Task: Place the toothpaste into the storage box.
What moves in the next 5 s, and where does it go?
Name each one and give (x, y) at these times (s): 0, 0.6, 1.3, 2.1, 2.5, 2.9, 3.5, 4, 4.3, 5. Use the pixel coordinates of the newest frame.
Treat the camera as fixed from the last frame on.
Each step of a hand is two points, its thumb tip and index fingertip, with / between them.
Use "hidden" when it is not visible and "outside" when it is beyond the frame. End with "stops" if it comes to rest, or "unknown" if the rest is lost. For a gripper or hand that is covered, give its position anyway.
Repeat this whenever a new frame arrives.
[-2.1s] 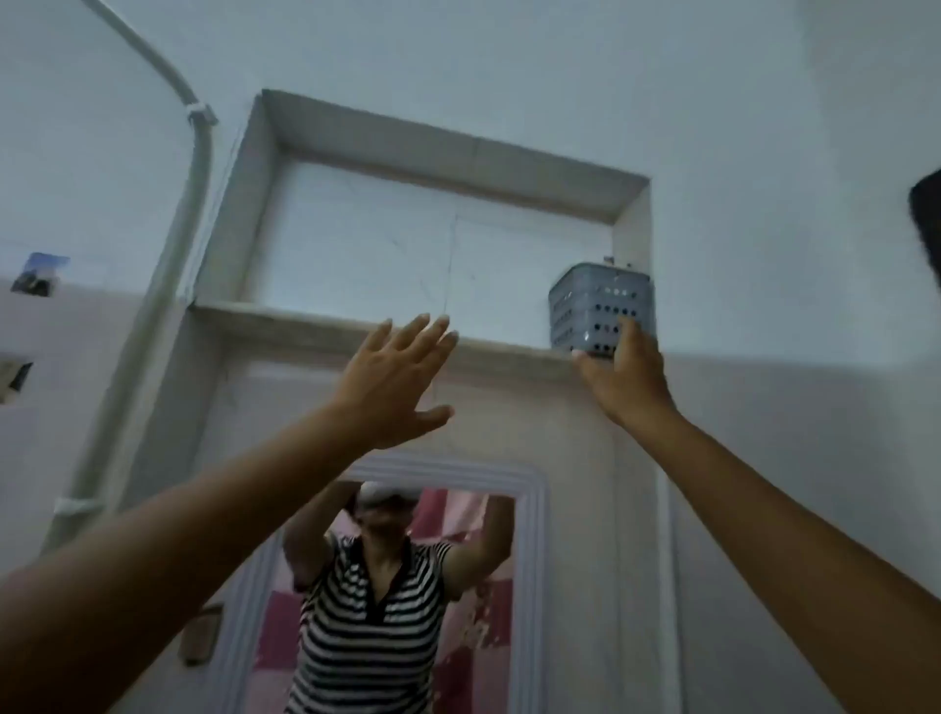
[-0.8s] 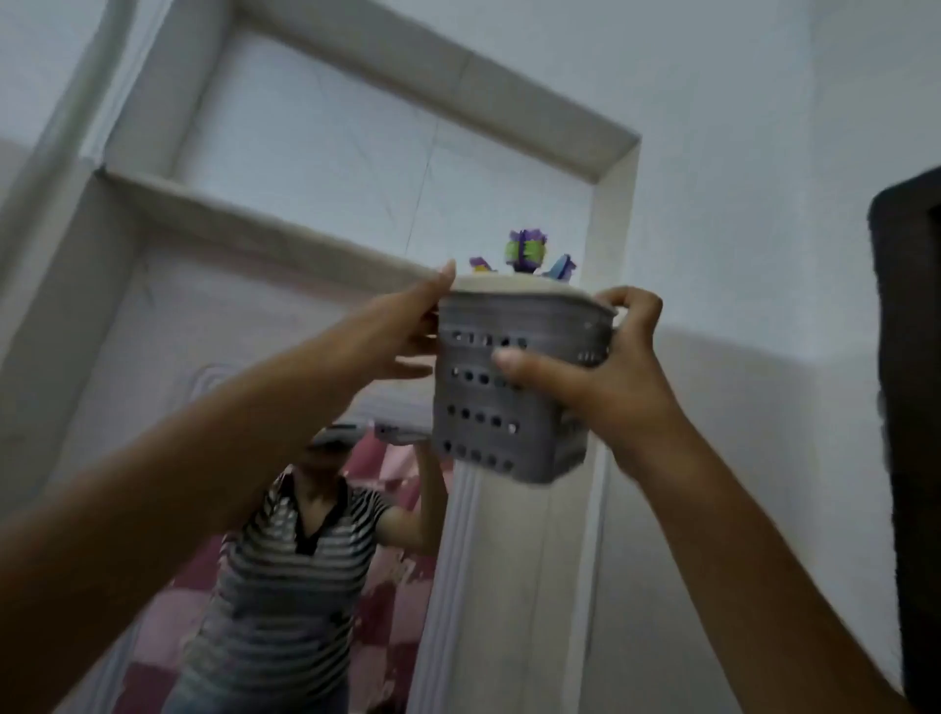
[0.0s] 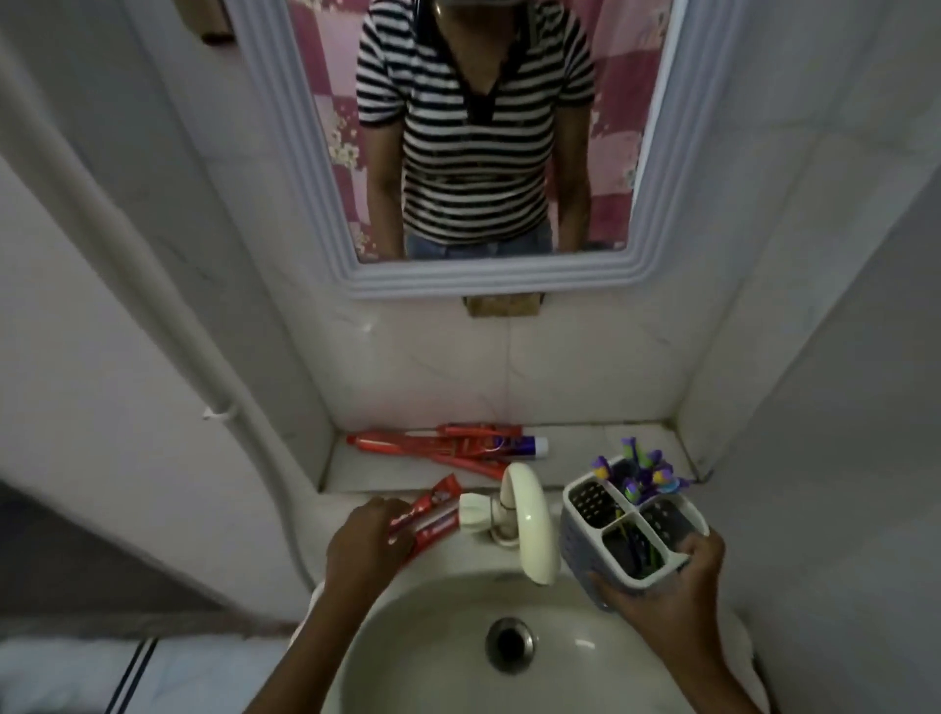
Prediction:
gray perforated storage box: (629, 542) (621, 526) (619, 523) (617, 524) (615, 525) (614, 525) (616, 525) (613, 523) (612, 522) (613, 533)
large red toothpaste tube with white cap: (497, 446) (513, 443) (512, 403) (592, 498) (589, 509) stops
large red toothpaste tube: (400, 443) (400, 443) (400, 443) (400, 443) (417, 444) (428, 388) (604, 452) (586, 491) stops
small red toothpaste tube: (470, 465) (470, 465) (470, 465) (470, 465) (470, 465) (470, 465) (470, 465) (486, 458) (504, 423) (682, 514)
left hand: (413, 532)/(413, 511) (503, 457)/(490, 439) (493, 394)/(497, 386) (591, 473)/(598, 456) (407, 455)/(416, 436) (412, 402)/(410, 404) (586, 465)/(584, 452) (482, 463)/(466, 457) (480, 437)/(477, 425) (669, 498)/(676, 471)
right hand: (587, 596)/(660, 534) (578, 580)/(641, 512) (577, 572)/(662, 497) (575, 578)/(651, 501) (573, 578)/(649, 501) (573, 577)/(650, 501) (573, 572)/(654, 497) (571, 578)/(650, 499) (574, 571)/(651, 498) (567, 573)/(648, 495)

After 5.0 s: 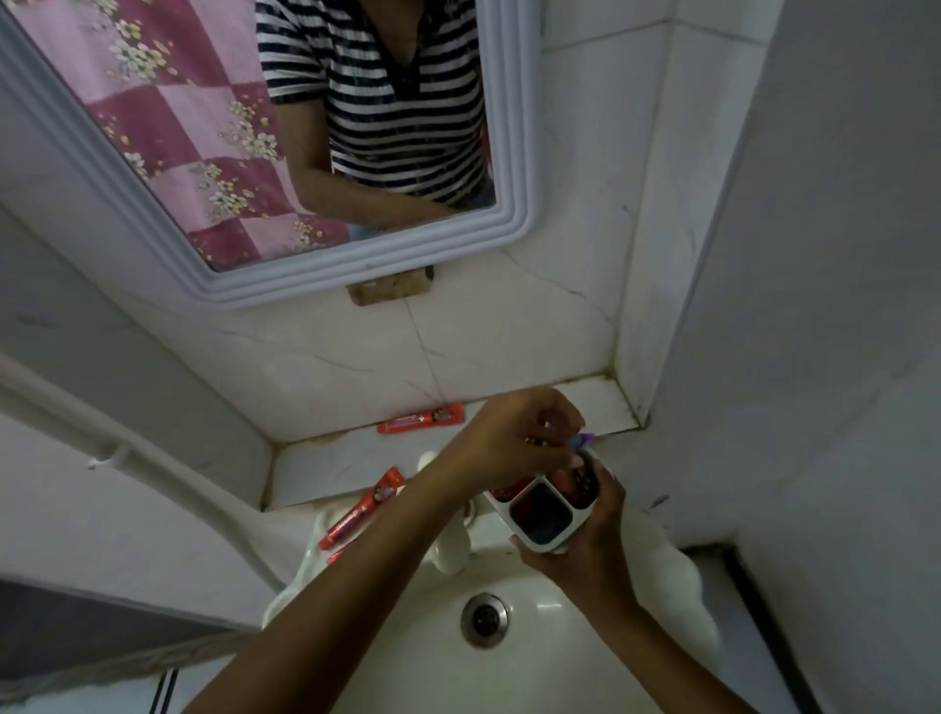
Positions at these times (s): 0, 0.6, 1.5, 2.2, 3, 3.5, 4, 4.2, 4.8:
small red toothpaste tube: (570, 480) (573, 478) hidden (580, 492) (582, 495) (578, 496) (581, 496) hidden hidden
small red toothpaste tube: (422, 420) (431, 423) (577, 472) (574, 477) (577, 479) (574, 480) (576, 481) stops
small red toothpaste tube: (362, 508) (362, 508) (362, 508) (368, 479) (547, 518) stops
small red toothpaste tube: (337, 555) (337, 555) (337, 555) (337, 555) (337, 555) (377, 527) (468, 390) (536, 412) (540, 457)
left hand: (574, 461)/(580, 431) (421, 435)/(422, 417) (563, 435)/(560, 396) (359, 500)/(353, 497) (478, 446)/(468, 426) (379, 535)/(367, 532) (446, 409)/(455, 386) (534, 432)/(538, 391) (541, 472)/(549, 446)

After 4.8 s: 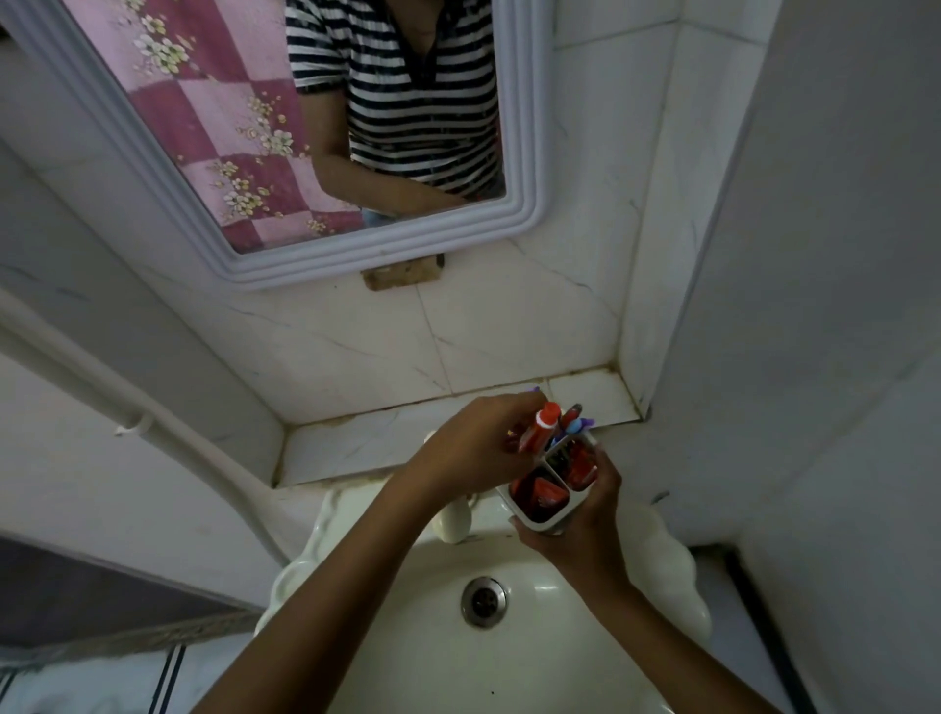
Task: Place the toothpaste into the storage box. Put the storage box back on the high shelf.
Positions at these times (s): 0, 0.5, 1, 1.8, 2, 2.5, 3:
gray perforated storage box: (553, 483) (554, 483) (557, 483) (566, 409) (584, 208) hidden hidden
large red toothpaste tube with white cap: hidden hidden hidden (520, 351) (514, 35) hidden hidden
large red toothpaste tube: hidden hidden hidden (513, 323) outside hidden hidden
small red toothpaste tube: (581, 465) (579, 465) (579, 466) (621, 360) (731, 32) hidden hidden
small red toothpaste tube: (547, 493) (552, 499) (553, 500) (575, 397) outside hidden hidden
small red toothpaste tube: (540, 431) (531, 474) (536, 481) (539, 391) (537, 17) hidden hidden
left hand: (541, 451)/(549, 427) (523, 468)/(544, 457) (551, 455)/(563, 445) (489, 402)/(485, 335) (494, 287)/(441, 32) unknown
right hand: (506, 525)/(579, 440) (505, 529)/(578, 442) (507, 528)/(578, 442) (516, 451)/(619, 334) (529, 239)/(734, 24) unknown

